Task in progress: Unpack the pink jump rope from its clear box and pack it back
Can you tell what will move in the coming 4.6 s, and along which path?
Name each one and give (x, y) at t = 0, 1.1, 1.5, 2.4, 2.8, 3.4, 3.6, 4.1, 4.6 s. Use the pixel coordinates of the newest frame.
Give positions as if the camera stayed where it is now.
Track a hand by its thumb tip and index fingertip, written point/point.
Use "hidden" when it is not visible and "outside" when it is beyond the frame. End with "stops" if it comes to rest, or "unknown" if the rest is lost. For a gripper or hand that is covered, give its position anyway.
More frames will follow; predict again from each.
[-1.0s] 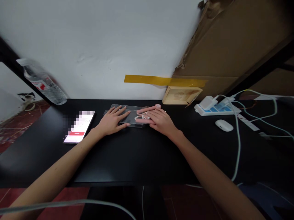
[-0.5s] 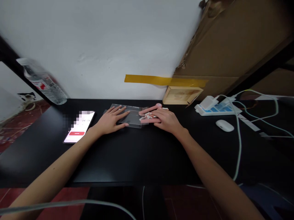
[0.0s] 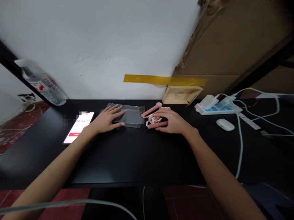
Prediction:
left hand: (124, 124)/(126, 111) (126, 130)/(131, 104) (129, 128)/(132, 105) (128, 129)/(134, 107) (128, 129)/(133, 107) (128, 130)/(134, 108) (129, 130)/(133, 107) (129, 131)/(135, 109) (129, 132)/(136, 110)
right hand: (157, 127)/(152, 117) (155, 133)/(151, 107) (150, 129)/(148, 109) (155, 128)/(154, 104) (155, 128)/(152, 103) (151, 125)/(149, 108) (151, 127)/(150, 111) (152, 131)/(148, 114) (151, 130)/(147, 114)

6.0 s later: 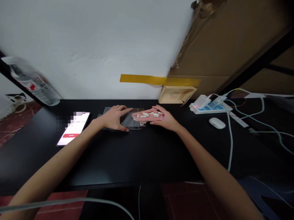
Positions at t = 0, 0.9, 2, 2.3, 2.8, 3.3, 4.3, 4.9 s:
pink jump rope: (148, 116) (147, 116) (152, 114) (153, 114) (153, 114) (151, 116) (147, 117) (149, 119)
left hand: (128, 131)/(133, 109) (128, 131)/(133, 109) (128, 130)/(132, 107) (128, 130)/(132, 105) (129, 129)/(132, 102) (131, 132)/(133, 104) (132, 133)/(134, 106) (129, 134)/(135, 110)
right hand: (151, 123)/(151, 106) (146, 122)/(144, 114) (150, 117)/(147, 112) (150, 116)/(148, 110) (150, 118)/(148, 115) (144, 124)/(143, 108) (149, 124)/(151, 106) (156, 130)/(154, 103)

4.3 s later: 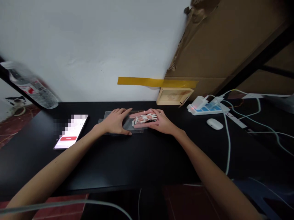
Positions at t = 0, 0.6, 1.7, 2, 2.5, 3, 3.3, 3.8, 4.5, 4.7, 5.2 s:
clear plastic box: (121, 122) (121, 122) (120, 121) (120, 120) (121, 120) (120, 120) (121, 120) (128, 119) (131, 118) (131, 118) (131, 120)
pink jump rope: (145, 119) (147, 120) (138, 120) (138, 120) (136, 120) (132, 119) (131, 120) (133, 119) (133, 118) (132, 118) (132, 120)
left hand: (130, 135)/(132, 108) (127, 136)/(133, 112) (131, 132)/(132, 107) (130, 133)/(132, 108) (130, 133)/(133, 108) (128, 132)/(132, 109) (129, 132)/(133, 110) (138, 131)/(140, 110) (121, 127)/(122, 112) (120, 127)/(122, 112) (119, 128)/(122, 113)
right hand: (147, 126)/(149, 108) (154, 131)/(152, 105) (148, 125)/(145, 109) (151, 129)/(149, 110) (149, 124)/(145, 110) (143, 126)/(140, 112) (142, 126)/(138, 112) (143, 125)/(140, 112) (150, 130)/(147, 116) (149, 127)/(146, 116) (147, 124)/(150, 106)

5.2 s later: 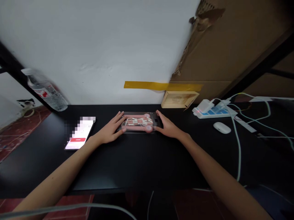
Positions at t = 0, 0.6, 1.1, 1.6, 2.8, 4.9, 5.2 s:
right hand: (153, 127)/(155, 109) (154, 125)/(154, 108) (158, 122)/(152, 117) (153, 124)/(151, 115) (156, 124)/(155, 121) (147, 129)/(148, 114) (151, 122)/(150, 113)

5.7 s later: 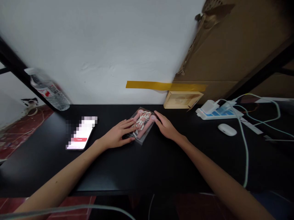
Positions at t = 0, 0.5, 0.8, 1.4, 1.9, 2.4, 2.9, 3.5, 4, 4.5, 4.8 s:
clear plastic box: (142, 125) (143, 123) (142, 124) (142, 123) (142, 123) (142, 123) (142, 123) (142, 123) (142, 123) (140, 123) (139, 120)
left hand: (134, 139)/(141, 128) (132, 127)/(131, 114) (133, 130)/(133, 115) (129, 124)/(130, 116) (129, 125)/(130, 117) (129, 123)/(130, 117) (132, 126)/(131, 117) (133, 127)/(131, 117) (132, 125)/(131, 118) (136, 131)/(135, 120) (131, 130)/(133, 118)
right hand: (154, 119)/(153, 111) (151, 127)/(151, 112) (152, 127)/(150, 114) (153, 126)/(151, 118) (153, 123)/(150, 117) (153, 125)/(151, 117) (153, 126)/(150, 118) (153, 126)/(150, 118) (154, 126)/(149, 113) (145, 130)/(146, 124) (150, 129)/(149, 114)

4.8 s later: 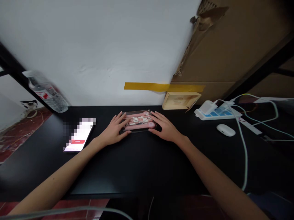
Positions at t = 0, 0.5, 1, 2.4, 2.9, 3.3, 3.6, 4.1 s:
left hand: (129, 132)/(131, 119) (127, 128)/(129, 116) (127, 128)/(128, 116) (137, 131)/(137, 113) stops
right hand: (149, 130)/(147, 115) (150, 131)/(149, 112) (152, 126)/(150, 115) (153, 126)/(150, 116) (151, 124)/(146, 117) (150, 124)/(146, 119) (150, 122)/(147, 120) (153, 122)/(151, 122)

